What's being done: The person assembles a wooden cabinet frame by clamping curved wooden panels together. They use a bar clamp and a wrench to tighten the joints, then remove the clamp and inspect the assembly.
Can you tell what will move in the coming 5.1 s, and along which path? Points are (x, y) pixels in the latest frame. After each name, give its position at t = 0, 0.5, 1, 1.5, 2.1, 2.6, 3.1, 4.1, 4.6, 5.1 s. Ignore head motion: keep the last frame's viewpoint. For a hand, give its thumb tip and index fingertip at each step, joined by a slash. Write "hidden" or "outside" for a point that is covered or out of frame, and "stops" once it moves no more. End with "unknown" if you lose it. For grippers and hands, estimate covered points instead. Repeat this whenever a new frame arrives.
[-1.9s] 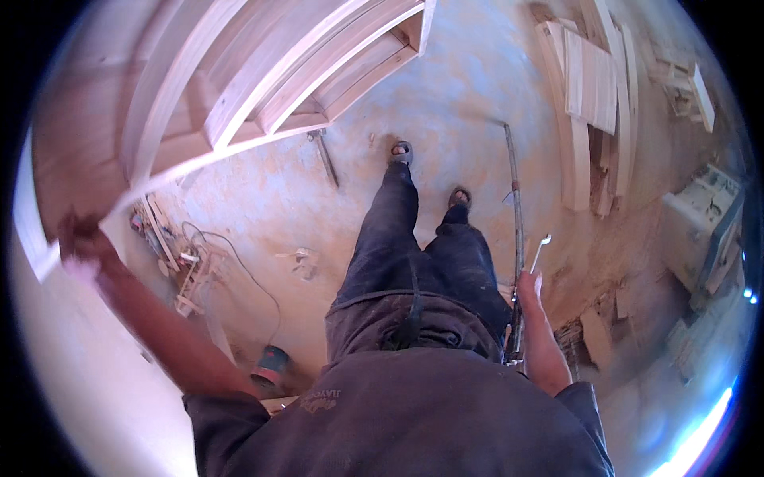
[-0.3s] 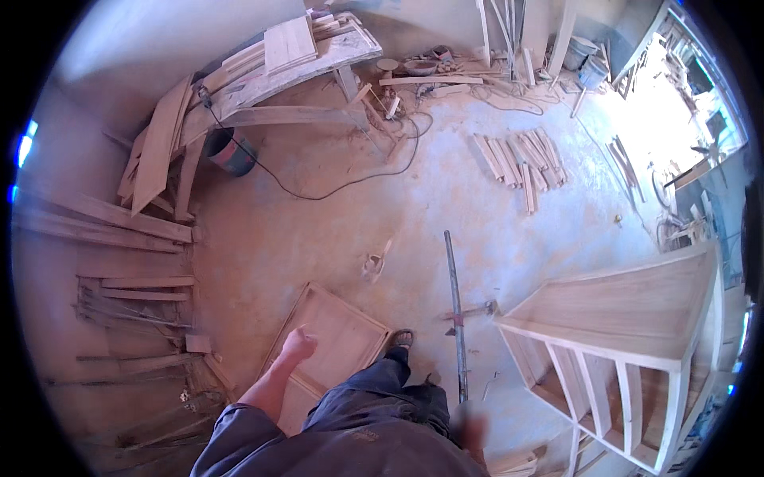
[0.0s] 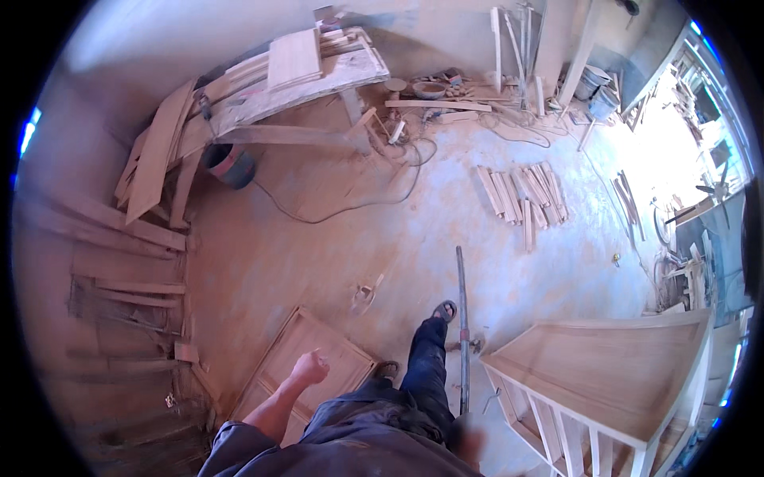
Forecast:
long metal bar clamp: (464, 364) (491, 307) (508, 194) (505, 141) (504, 143) (489, 158) (490, 151) (475, 98) (435, 149) (377, 232)
silver ring wrench: hidden hidden (531, 204) hidden hidden hidden (518, 138) (453, 108) (402, 147) (358, 208)
left hand: (323, 363)/(322, 354) (317, 327)/(314, 325) (344, 250)/(340, 249) (406, 70)/(399, 72) (425, 85)/(423, 85) (414, 91)/(415, 90) (420, 75)/(421, 76) (481, 57)/(476, 56) (506, 101)/(500, 100) (523, 156)/(518, 151)
right hand: (464, 429)/(470, 425) (500, 357)/(504, 357) (524, 218)/(524, 223) (520, 150)/(524, 156) (529, 128)/(531, 132) (510, 128)/(510, 128) (507, 136)/(505, 136) (439, 93)/(435, 104) (396, 128)/(385, 131) (367, 192)/(365, 186)

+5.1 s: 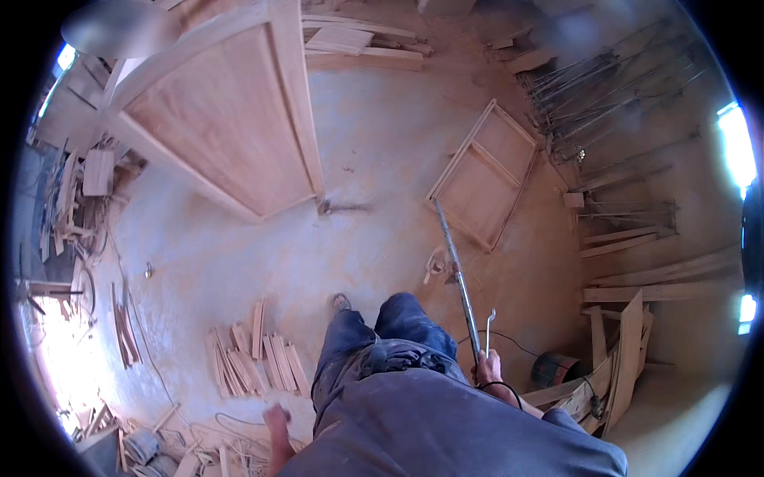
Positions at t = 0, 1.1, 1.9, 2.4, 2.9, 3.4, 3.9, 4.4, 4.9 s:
long metal bar clamp: (469, 316) (458, 98) (366, 10) (319, 12) (235, 14) (225, 64) (262, 97) (269, 99) (269, 99)
silver ring wrench: (488, 336) (495, 124) (400, 9) outside (233, 18) (206, 90) (243, 96) (276, 103) (276, 103)
left hand: (276, 401)/(282, 407) (356, 162)/(358, 176) (361, 35)/(368, 40) (335, 12)/(345, 13) (316, 0)/outside outside (301, 54)/(301, 51) (276, 103)/(277, 101) (268, 110)/(272, 114)
right hand: (482, 351)/(481, 358) (496, 134)/(500, 140) (409, 9)/(413, 11) outside (242, 14)/(245, 12) (215, 86)/(218, 84) (274, 101)/(278, 100) (269, 98)/(270, 97) (259, 117)/(260, 114)

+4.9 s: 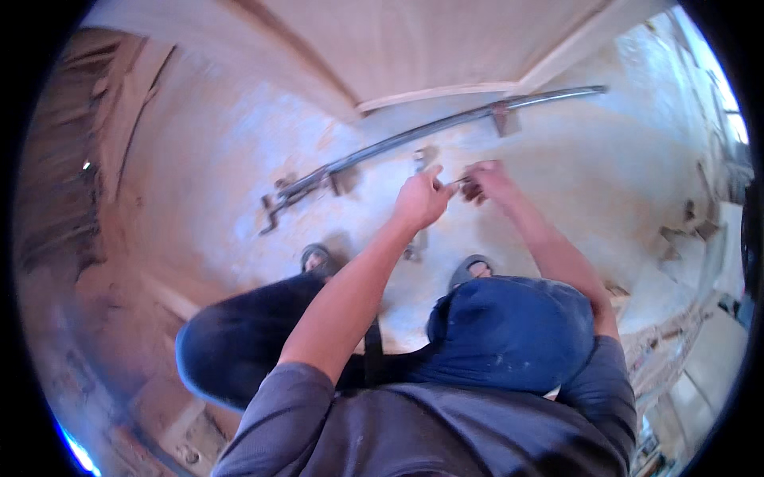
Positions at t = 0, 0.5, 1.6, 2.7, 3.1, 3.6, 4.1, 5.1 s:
long metal bar clamp: (400, 140) (417, 134) (326, 143) (370, 185) (377, 183) (408, 170) (455, 172) (437, 127)
small metal nail: (455, 182) (508, 190) stops
left hand: (434, 181)/(425, 175) (306, 182)/(309, 185) (311, 172)/(299, 164) (304, 161)/(305, 161) (287, 165)/(287, 160) (275, 165)/(283, 159) (260, 169)/(270, 161) (281, 163)/(289, 157)
right hand: (465, 171)/(462, 183) (517, 156)/(525, 158) (444, 125)/(436, 105) (482, 176)/(474, 167) (507, 167)/(497, 156) (534, 189)/(541, 173) (531, 171)/(518, 163) (544, 113)/(536, 108)

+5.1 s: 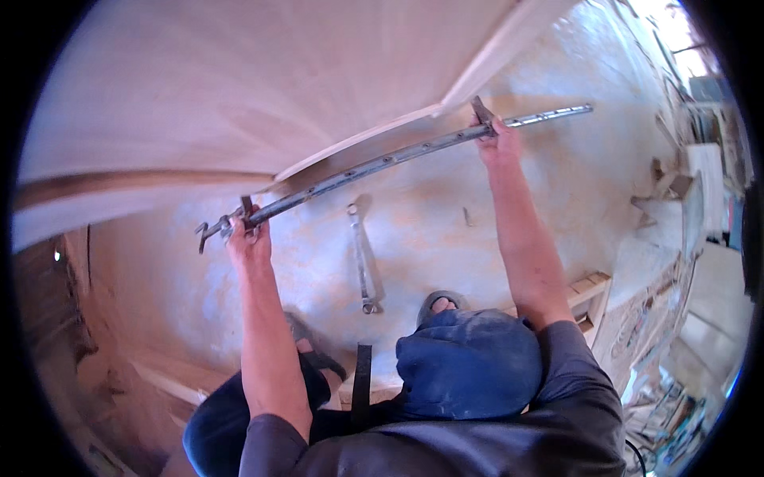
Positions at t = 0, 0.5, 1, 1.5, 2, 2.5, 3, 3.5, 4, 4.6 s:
long metal bar clamp: (380, 163) (392, 142) (400, 139) (401, 138) (387, 143) (402, 143) (414, 140) (391, 143) (402, 138) (416, 135)
left hand: (233, 221)/(239, 213) (234, 207)/(243, 202) (236, 202)/(245, 199) (262, 195)/(271, 188) (273, 190)/(279, 189) (282, 190)/(292, 185) (293, 171)/(299, 166) (272, 194)/(279, 187) (270, 195)/(281, 187) (322, 168)/(327, 164)
right hand: (497, 118)/(489, 114) (483, 108)/(476, 109) (469, 117)/(471, 108) (463, 117)/(467, 110) (469, 220)/(471, 211) (472, 226)/(470, 223) (535, 168)/(529, 167) (471, 108)/(467, 117) (475, 114)/(470, 116) (476, 117)/(473, 117)

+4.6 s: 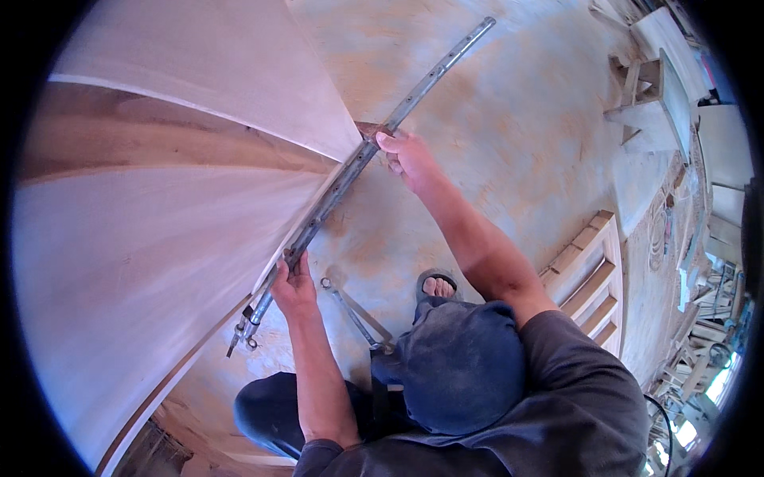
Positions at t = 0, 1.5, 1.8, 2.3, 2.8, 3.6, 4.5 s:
right hand: (383, 140)/(382, 139) (409, 115)/(403, 111) (400, 114)/(385, 104) (398, 118)/(384, 108) (413, 121)/(396, 114) (404, 121)/(391, 114) (391, 142)/(386, 144)

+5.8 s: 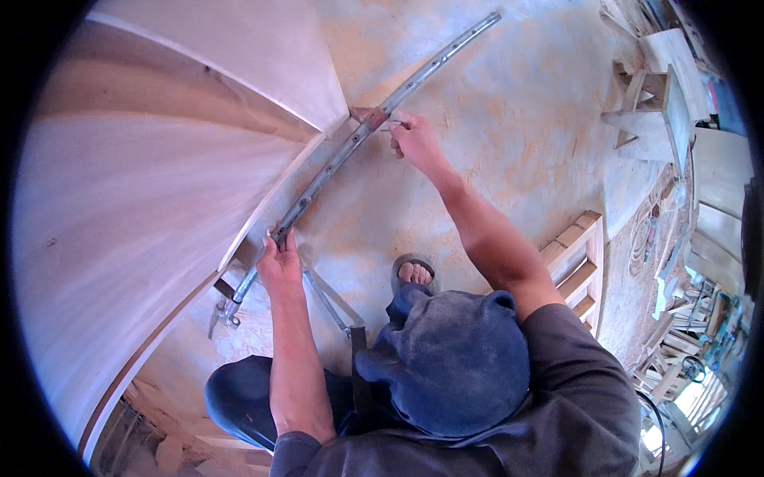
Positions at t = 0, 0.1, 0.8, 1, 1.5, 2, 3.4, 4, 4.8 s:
long metal bar clamp: (333, 166) (329, 167) (330, 172) (329, 173) (331, 169) (333, 164) (327, 273) (292, 317) (294, 318)
small metal nail: (386, 130) (391, 131) (394, 107) (383, 109) (410, 128) hidden (361, 250) (506, 331) (345, 317)
left hand: (266, 238)/(271, 229) (264, 240)/(271, 230) (269, 236)/(271, 228) (269, 238)/(271, 230) (265, 238)/(272, 229) (262, 238)/(270, 230) (312, 291)/(296, 249) (319, 336)/(321, 281) (333, 334)/(335, 290)
right hand: (393, 126)/(391, 132) (398, 129)/(395, 131) (405, 111)/(399, 103) (398, 114)/(392, 105) (419, 120)/(412, 118) (387, 125)/(389, 126) (368, 263)/(361, 251) (487, 322)/(473, 309) (358, 303)/(339, 330)

